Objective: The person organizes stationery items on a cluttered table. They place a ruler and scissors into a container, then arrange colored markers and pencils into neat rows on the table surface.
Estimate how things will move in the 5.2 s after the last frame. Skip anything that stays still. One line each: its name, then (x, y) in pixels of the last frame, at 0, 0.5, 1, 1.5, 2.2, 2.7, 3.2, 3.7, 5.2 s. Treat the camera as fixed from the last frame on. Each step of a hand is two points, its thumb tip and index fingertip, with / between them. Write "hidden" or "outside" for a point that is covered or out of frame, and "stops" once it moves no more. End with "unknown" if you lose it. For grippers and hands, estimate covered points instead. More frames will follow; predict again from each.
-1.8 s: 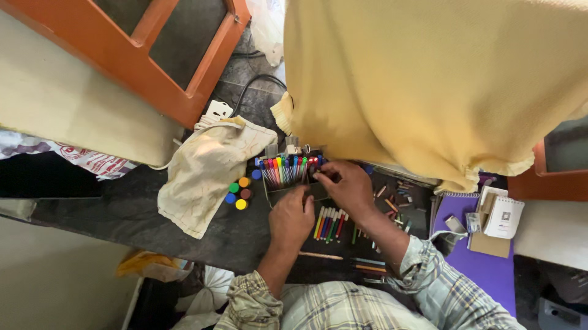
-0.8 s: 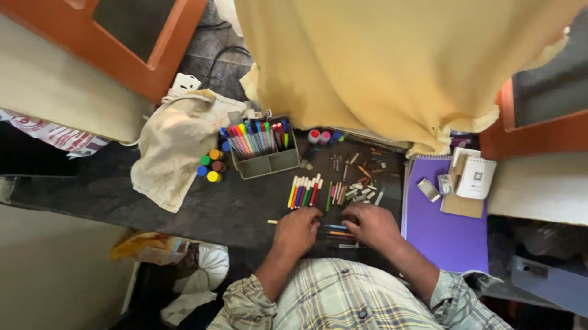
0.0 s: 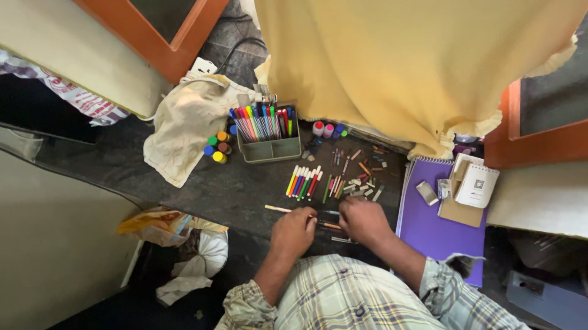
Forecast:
blue and silver pen: (330, 213) (309, 159) (288, 112) (289, 114) hidden hidden hidden hidden hidden
cream pen: (281, 210) (281, 210) (281, 210) (281, 210) (296, 206) (306, 204) (299, 155) (286, 107) (288, 119)
left hand: (315, 219)/(313, 213) (311, 188)/(306, 163) (289, 161)/(284, 142) (289, 160)/(287, 145) (294, 210)/(294, 202) (301, 212)/(298, 210) (299, 166)/(296, 162) (280, 146)/(277, 137) (280, 180)/(279, 173)
right hand: (342, 217)/(348, 215) (314, 162)/(313, 151) (297, 120)/(302, 110) (291, 129)/(304, 121) (321, 209)/(323, 201) (325, 205)/(327, 196) (304, 155)/(305, 150) (290, 112)/(295, 103) (298, 144)/(307, 145)

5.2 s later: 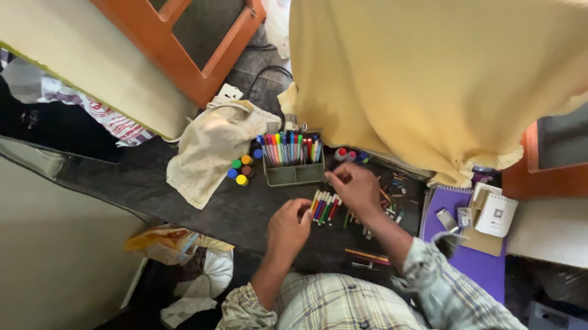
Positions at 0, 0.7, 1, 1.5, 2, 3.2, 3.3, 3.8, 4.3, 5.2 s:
black pen: (367, 251) (352, 249) (351, 243) (344, 221) (319, 160) (312, 136) (312, 137) (316, 142) hidden hidden
orange pen: (366, 255) (366, 255) (366, 255) (366, 255) (366, 255) (366, 255) (366, 255) (366, 255) (366, 255) (363, 228)
left hand: (311, 211)/(309, 204) (342, 249)/(339, 240) (342, 248)/(339, 242) (341, 230)/(337, 221) (317, 178)/(315, 164) (315, 166)/(313, 154) (313, 167)/(312, 154) (316, 171)/(315, 159) (339, 230)/(342, 217) (349, 232)/(343, 214)
right hand: (328, 176)/(336, 177) (367, 258)/(371, 249) (365, 252)/(368, 247) (352, 230)/(354, 223) (325, 156)/(328, 153) (314, 131)/(316, 124) (315, 137)/(316, 130) (322, 147)/(323, 134) (362, 221)/(363, 216) (361, 214)/(363, 206)

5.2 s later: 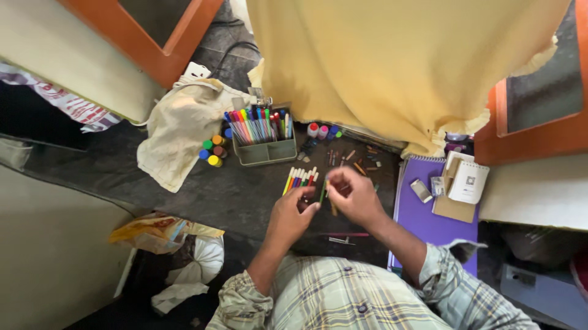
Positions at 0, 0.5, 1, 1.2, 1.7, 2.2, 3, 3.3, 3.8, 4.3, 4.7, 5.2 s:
orange pen: (332, 202) (294, 153) (292, 122) (291, 120) (282, 124) (283, 122) (285, 127) (285, 127) (285, 127) (285, 127) (285, 127) hidden
magenta pen: (349, 235) (349, 235) (349, 235) (349, 235) (349, 235) (349, 235) (349, 235) (349, 235) (331, 228) (323, 202) (302, 167) (295, 133)
left hand: (318, 206)/(312, 189) (294, 159)/(291, 154) (278, 148)/(275, 141) (271, 146)/(269, 141) (274, 144)/(272, 140) (276, 147)/(274, 142) (289, 166)/(287, 160) (319, 215)/(319, 206) (322, 235)/(319, 226) (323, 207)/(320, 202) (302, 169)/(298, 164) (289, 134)/(286, 128)
right hand: (329, 188)/(330, 179) (295, 144)/(297, 138) (301, 113)/(303, 108) (298, 111)/(300, 106) (281, 116)/(283, 109) (282, 112)/(282, 107) (316, 151)/(316, 144) (344, 212)/(343, 205) (344, 233)/(348, 230) (331, 215)/(333, 207) (309, 169)/(310, 159) (293, 127)/(296, 123)

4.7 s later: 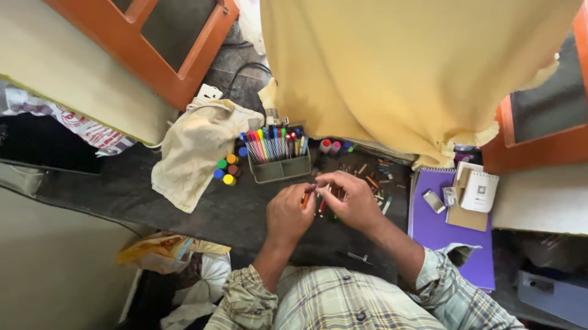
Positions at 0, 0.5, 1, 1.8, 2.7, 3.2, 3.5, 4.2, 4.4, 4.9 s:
magenta pen: (312, 188) (302, 153) (296, 134) (295, 142) hidden hidden hidden hidden hidden hidden
slim silver metal tool: (359, 258) (359, 258) (359, 258) (359, 258) (351, 260) (345, 244) (336, 226) (315, 177) (310, 160) (295, 113)
left hand: (314, 193)/(310, 187) (300, 158)/(297, 153) (285, 160)/(285, 154) (288, 171)/(288, 164) (339, 243)/(337, 232) (344, 255)/(342, 246) (343, 238)/(338, 233) (312, 183)/(310, 177) (305, 162)/(304, 157) (299, 155)/(299, 151)
right hand: (321, 192)/(321, 182) (304, 152)/(306, 148) (303, 120)/(305, 117) (299, 144)/(297, 131) (360, 275)/(361, 255) (353, 248)/(350, 239) (344, 227)/(339, 220) (322, 169)/(323, 167) (317, 151)/(317, 148) (306, 102)/(307, 98)

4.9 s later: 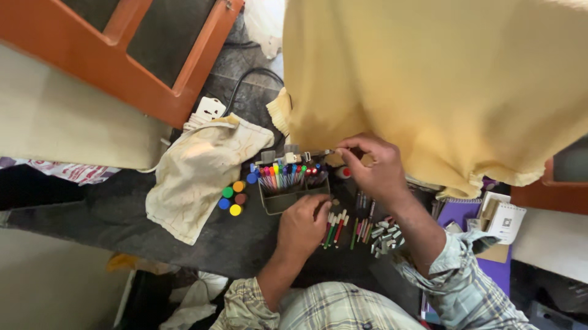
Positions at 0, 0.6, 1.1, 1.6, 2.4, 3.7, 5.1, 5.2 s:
left hand: (328, 205)/(328, 198) (334, 220)/(332, 213) (352, 255)/(350, 247) (364, 275)/(361, 267) (342, 271)/(339, 264) (323, 253)/(321, 246) (304, 233)/(305, 230) (297, 228)/(297, 221)
right hand: (342, 152)/(343, 146) (342, 182)/(340, 175) (365, 257)/(361, 250) (379, 291)/(376, 282) (356, 230)/(351, 206) (353, 205)/(354, 196) (312, 235)/(312, 235) (315, 233)/(313, 232)

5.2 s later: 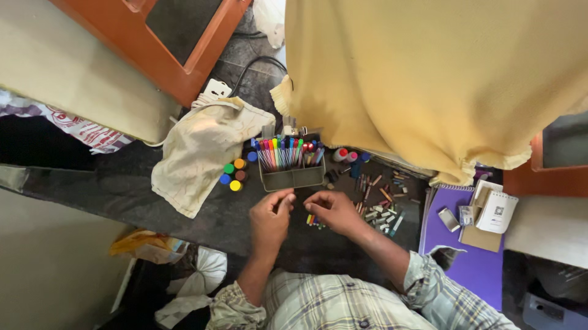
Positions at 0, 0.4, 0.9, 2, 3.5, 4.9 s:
small grey-green stick: (291, 194) (282, 192) (267, 207) (272, 205) stops
small cream stick: (306, 204) (306, 210) (285, 211) (287, 212) hidden hidden
small black cap: (333, 175) (333, 175) (333, 175) (334, 178) (289, 214) hidden
small blue cap: (356, 171) (356, 171) (356, 171) hidden (339, 176) (294, 220)
left hand: (290, 196)/(291, 191) (282, 192)/(279, 190) (268, 208)/(266, 206) (278, 219)/(275, 213) (294, 219)/(290, 208) (297, 223)/(296, 213)
right hand: (308, 206)/(307, 207) (307, 210)/(306, 210) (288, 216)/(285, 209) (338, 187)/(337, 170) (341, 183)/(343, 173) (347, 186)/(344, 174)

